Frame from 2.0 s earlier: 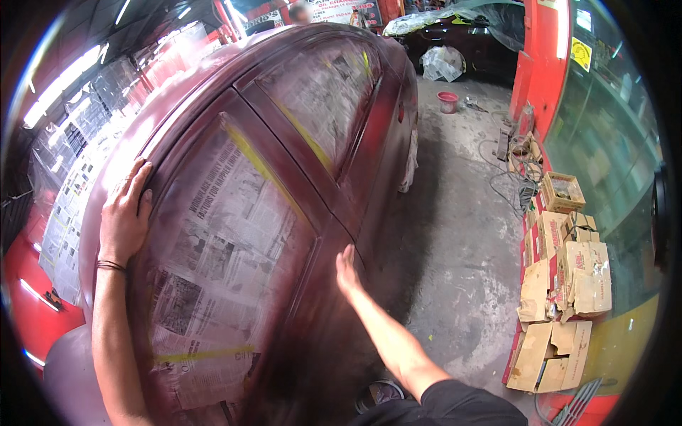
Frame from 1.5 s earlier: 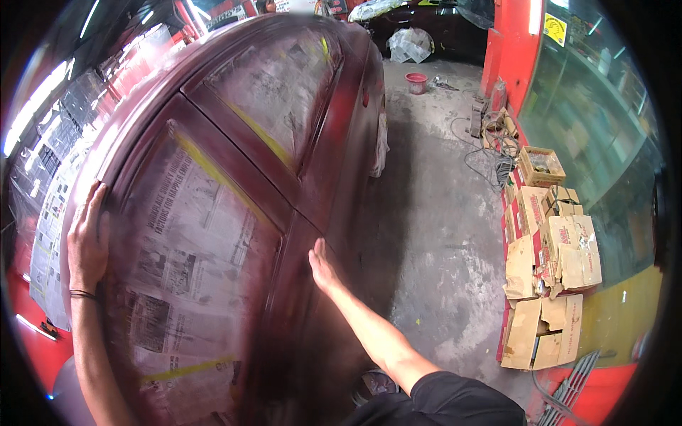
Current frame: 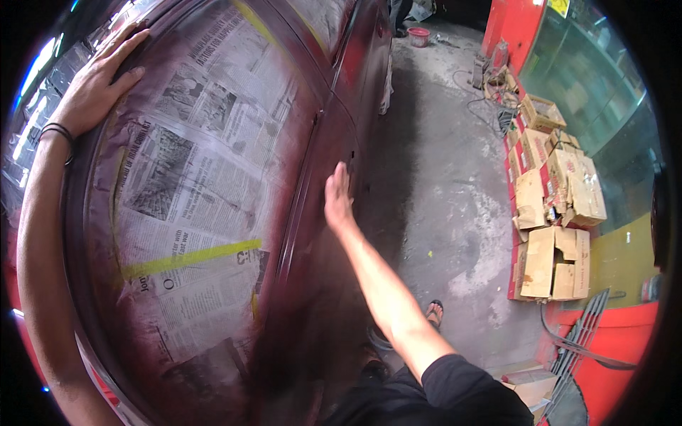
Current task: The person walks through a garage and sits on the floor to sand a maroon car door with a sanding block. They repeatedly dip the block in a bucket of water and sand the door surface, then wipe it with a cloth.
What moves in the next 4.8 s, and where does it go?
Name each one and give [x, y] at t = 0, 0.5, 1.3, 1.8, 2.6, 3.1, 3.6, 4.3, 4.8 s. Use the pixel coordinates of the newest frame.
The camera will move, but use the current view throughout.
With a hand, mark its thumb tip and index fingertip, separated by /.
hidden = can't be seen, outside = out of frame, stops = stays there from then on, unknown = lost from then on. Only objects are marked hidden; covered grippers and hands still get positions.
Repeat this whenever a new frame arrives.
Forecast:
grey and yellow sandpaper block: hidden hidden hidden hidden hidden hidden hidden [357, 150] [370, 154]
left hand: [132, 70]/[142, 32] [130, 71]/[140, 32] [121, 78]/[128, 42] [120, 83]/[128, 46] [135, 76]/[144, 36] [132, 84]/[140, 40] [129, 89]/[140, 41] [117, 104]/[131, 54] [347, 143]/[317, 139]
right hand: [329, 179]/[340, 163] [327, 190]/[336, 173] [299, 304]/[310, 278] [307, 293]/[318, 272] [337, 172]/[345, 159] [335, 136]/[344, 125] [318, 132]/[326, 117] [359, 130]/[346, 140] [368, 134]/[362, 146]

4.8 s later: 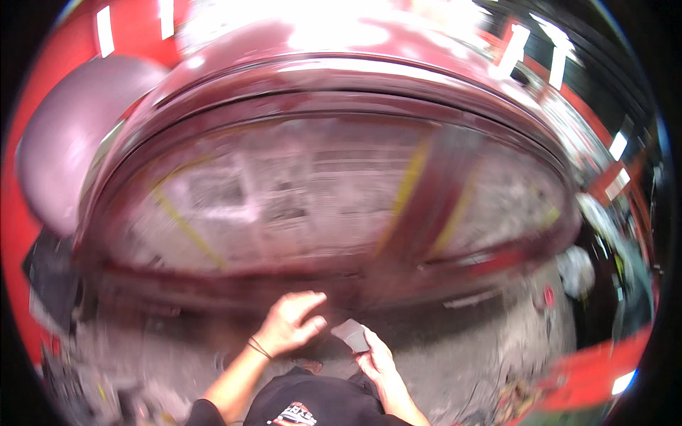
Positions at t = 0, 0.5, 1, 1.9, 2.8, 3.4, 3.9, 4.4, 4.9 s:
grey and yellow sandpaper block: [351, 335] [321, 332] [319, 339] [269, 298] [259, 306] [253, 311] [273, 311] [296, 310] [329, 288]
left hand: [323, 325]/[322, 298] [333, 340]/[324, 326] [323, 340]/[315, 324] [271, 289]/[250, 296] [295, 277]/[266, 281] [256, 308]/[237, 313] [274, 309]/[256, 314] [297, 307]/[275, 313] [335, 282]/[304, 286]
right hand: [369, 330]/[359, 326] [336, 346]/[328, 348] [324, 316]/[324, 331] [445, 182]/[439, 178] [435, 185]/[428, 166] [424, 171]/[421, 160] [427, 167]/[425, 155] stops

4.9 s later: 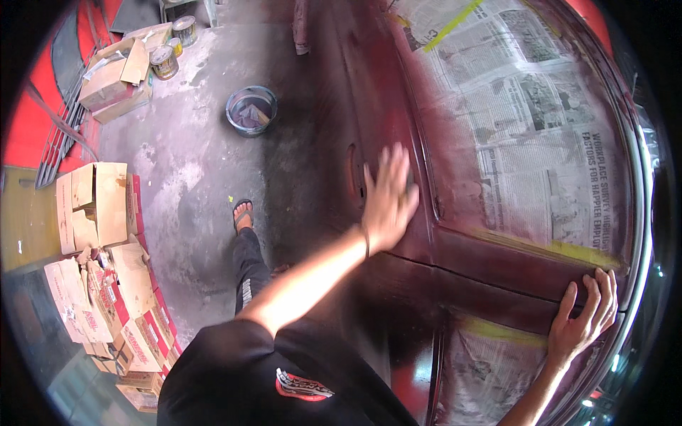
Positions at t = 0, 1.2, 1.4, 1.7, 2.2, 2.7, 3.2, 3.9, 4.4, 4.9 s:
left hand: [417, 192]/[403, 154] [387, 85]/[374, 63] [417, 213]/[416, 175] [398, 125]/[387, 101] [390, 121]/[379, 92] [409, 139]/[396, 107] [404, 138]/[387, 107] [391, 66]/[375, 50] [390, 61]/[374, 47] [379, 40]/[368, 27]
right hand: [581, 285]/[592, 277] [567, 274]/[583, 270] [567, 280]/[579, 281] [564, 290]/[574, 286] [572, 276]/[583, 268] [576, 275]/[586, 275] [573, 285]/[583, 281] [577, 281]/[586, 278] [584, 280]/[593, 279] [578, 286]/[587, 284]

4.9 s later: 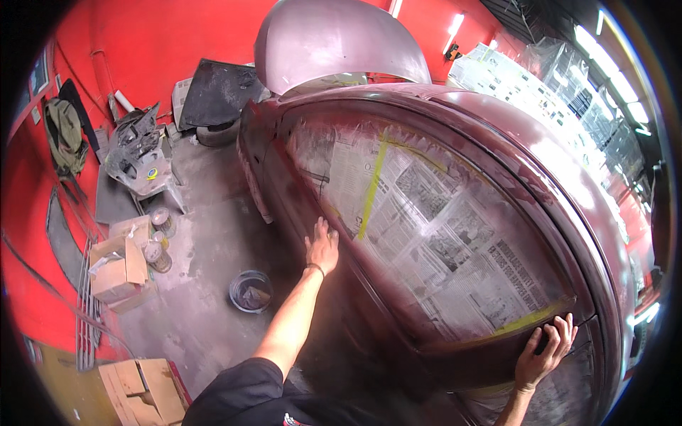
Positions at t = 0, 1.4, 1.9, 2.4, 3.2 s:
grey and yellow sandpaper block: hidden [333, 233] [318, 203] [299, 169] [295, 176]
left hand: [335, 232]/[322, 219] [341, 236]/[331, 221] [323, 203]/[312, 194] [302, 170]/[295, 163] [298, 167]/[288, 164]
right hand: [545, 331]/[550, 327] [475, 129]/[473, 115] [454, 135]/[453, 120] [469, 142]/[469, 125] [469, 144]/[470, 126]

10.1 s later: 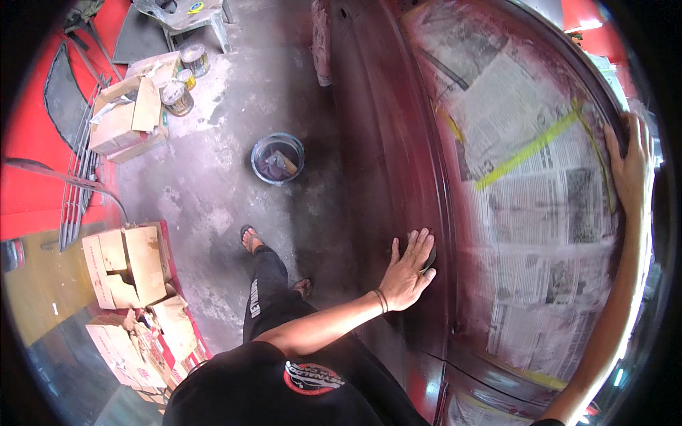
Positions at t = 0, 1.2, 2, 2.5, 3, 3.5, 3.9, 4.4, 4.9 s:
grey and yellow sandpaper block: [426, 257] [328, 88] [257, 127] [276, 174] [306, 199] [347, 233] [402, 156] [425, 257] [433, 241]
left hand: [435, 266]/[428, 230] [316, 71]/[334, 81] [268, 118]/[264, 140] [271, 148]/[272, 148] [300, 151]/[305, 147] [355, 117]/[358, 123] [399, 125]/[406, 133] [396, 125]/[411, 127] [394, 127]/[410, 128]
right hand: [615, 127]/[628, 110] [617, 149]/[624, 130] [231, 125]/[268, 136] [269, 170]/[276, 177] [280, 159]/[290, 167] [344, 223]/[353, 234] [394, 156]/[411, 155] [423, 245]/[437, 269] [425, 228]/[448, 239]

